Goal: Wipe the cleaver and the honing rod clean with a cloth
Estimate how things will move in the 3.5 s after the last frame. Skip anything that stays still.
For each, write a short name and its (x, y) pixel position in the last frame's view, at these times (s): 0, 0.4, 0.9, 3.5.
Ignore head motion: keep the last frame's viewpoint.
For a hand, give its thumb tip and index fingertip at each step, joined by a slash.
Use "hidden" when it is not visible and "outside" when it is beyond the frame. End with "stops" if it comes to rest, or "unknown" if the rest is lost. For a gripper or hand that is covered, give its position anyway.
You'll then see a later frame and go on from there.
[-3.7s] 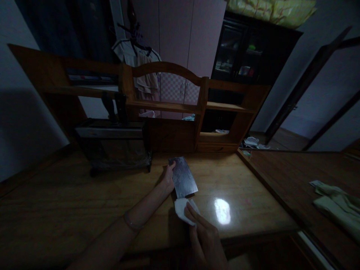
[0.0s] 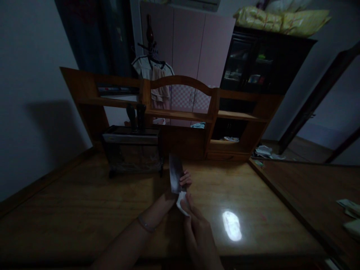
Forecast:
white wiping cloth: (183, 202) (187, 225) (213, 227) (187, 208)
right hand: (188, 218)/(183, 201) (191, 246)/(181, 225) (212, 241)/(209, 223) (192, 226)/(186, 210)

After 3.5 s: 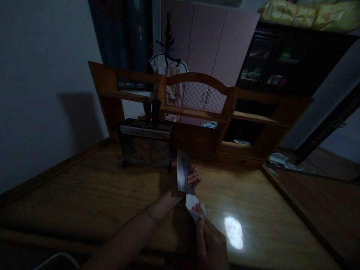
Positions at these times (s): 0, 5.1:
white wiping cloth: (195, 207) (190, 200)
left hand: (188, 165)/(194, 163) (193, 171)/(193, 170)
right hand: (200, 226)/(194, 209) (195, 223)/(195, 201)

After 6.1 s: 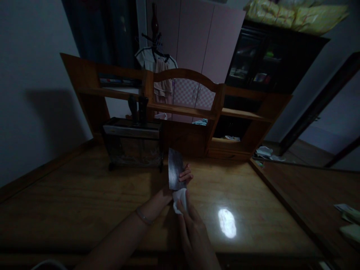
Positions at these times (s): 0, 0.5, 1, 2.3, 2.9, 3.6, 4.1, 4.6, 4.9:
white wiping cloth: (179, 200) (180, 200) (181, 199) (210, 203) (215, 204) (203, 192) (185, 193) (188, 200) (186, 195)
right hand: (182, 219)/(179, 198) (185, 220)/(183, 199) (187, 221)/(187, 199) (215, 203)/(209, 199) (219, 212)/(214, 203) (206, 201)/(205, 189) (191, 210)/(185, 192) (192, 215)/(189, 197) (192, 212)/(188, 194)

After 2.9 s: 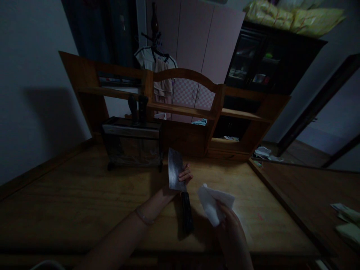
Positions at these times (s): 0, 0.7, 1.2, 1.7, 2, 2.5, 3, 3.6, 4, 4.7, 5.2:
white wiping cloth: (215, 204) (203, 192) (185, 192) (187, 199) (186, 195) (188, 201) (202, 211) (187, 194) (188, 197) (199, 209) (187, 194)
right hand: (218, 211)/(214, 203) (205, 201)/(204, 189) (191, 209)/(185, 192) (192, 215)/(188, 197) (191, 211)/(188, 193) (193, 218)/(188, 201) (206, 214)/(200, 201) (192, 209)/(187, 194) (194, 210)/(188, 196) (207, 209)/(198, 220) (196, 206)/(188, 196)

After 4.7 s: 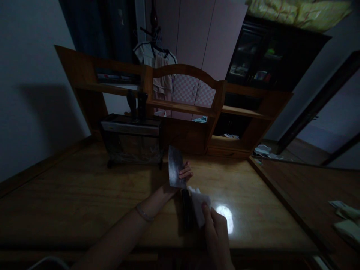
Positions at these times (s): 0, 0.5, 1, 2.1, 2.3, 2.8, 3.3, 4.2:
steel cleaver with black handle: (177, 173) (176, 172) hidden (177, 173) (177, 172) (176, 172) (178, 174) (193, 175)
white wiping cloth: (200, 206) (187, 191) (189, 196) (189, 195) (191, 196) (186, 193) (210, 203) (204, 212)
right hand: (207, 206)/(198, 217) (196, 203)/(188, 193) (197, 208)/(189, 198) (196, 208)/(189, 196) (198, 209)/(191, 196) (189, 209)/(185, 195) (215, 205)/(206, 215) (214, 212)/(208, 209)

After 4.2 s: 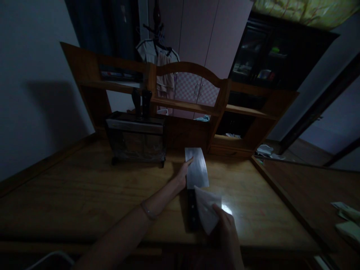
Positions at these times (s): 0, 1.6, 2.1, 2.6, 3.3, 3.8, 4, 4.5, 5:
white wiping cloth: (208, 209) (195, 188) (190, 187) (192, 190) (199, 191) (199, 190) (199, 190) (195, 189) (192, 189)
right hand: (217, 210)/(211, 207) (205, 193)/(196, 186) (201, 191)/(191, 187) (205, 191)/(197, 198) (211, 198)/(201, 190) (209, 198)/(200, 190) (208, 197)/(200, 189) (207, 191)/(196, 189) (202, 192)/(191, 195)

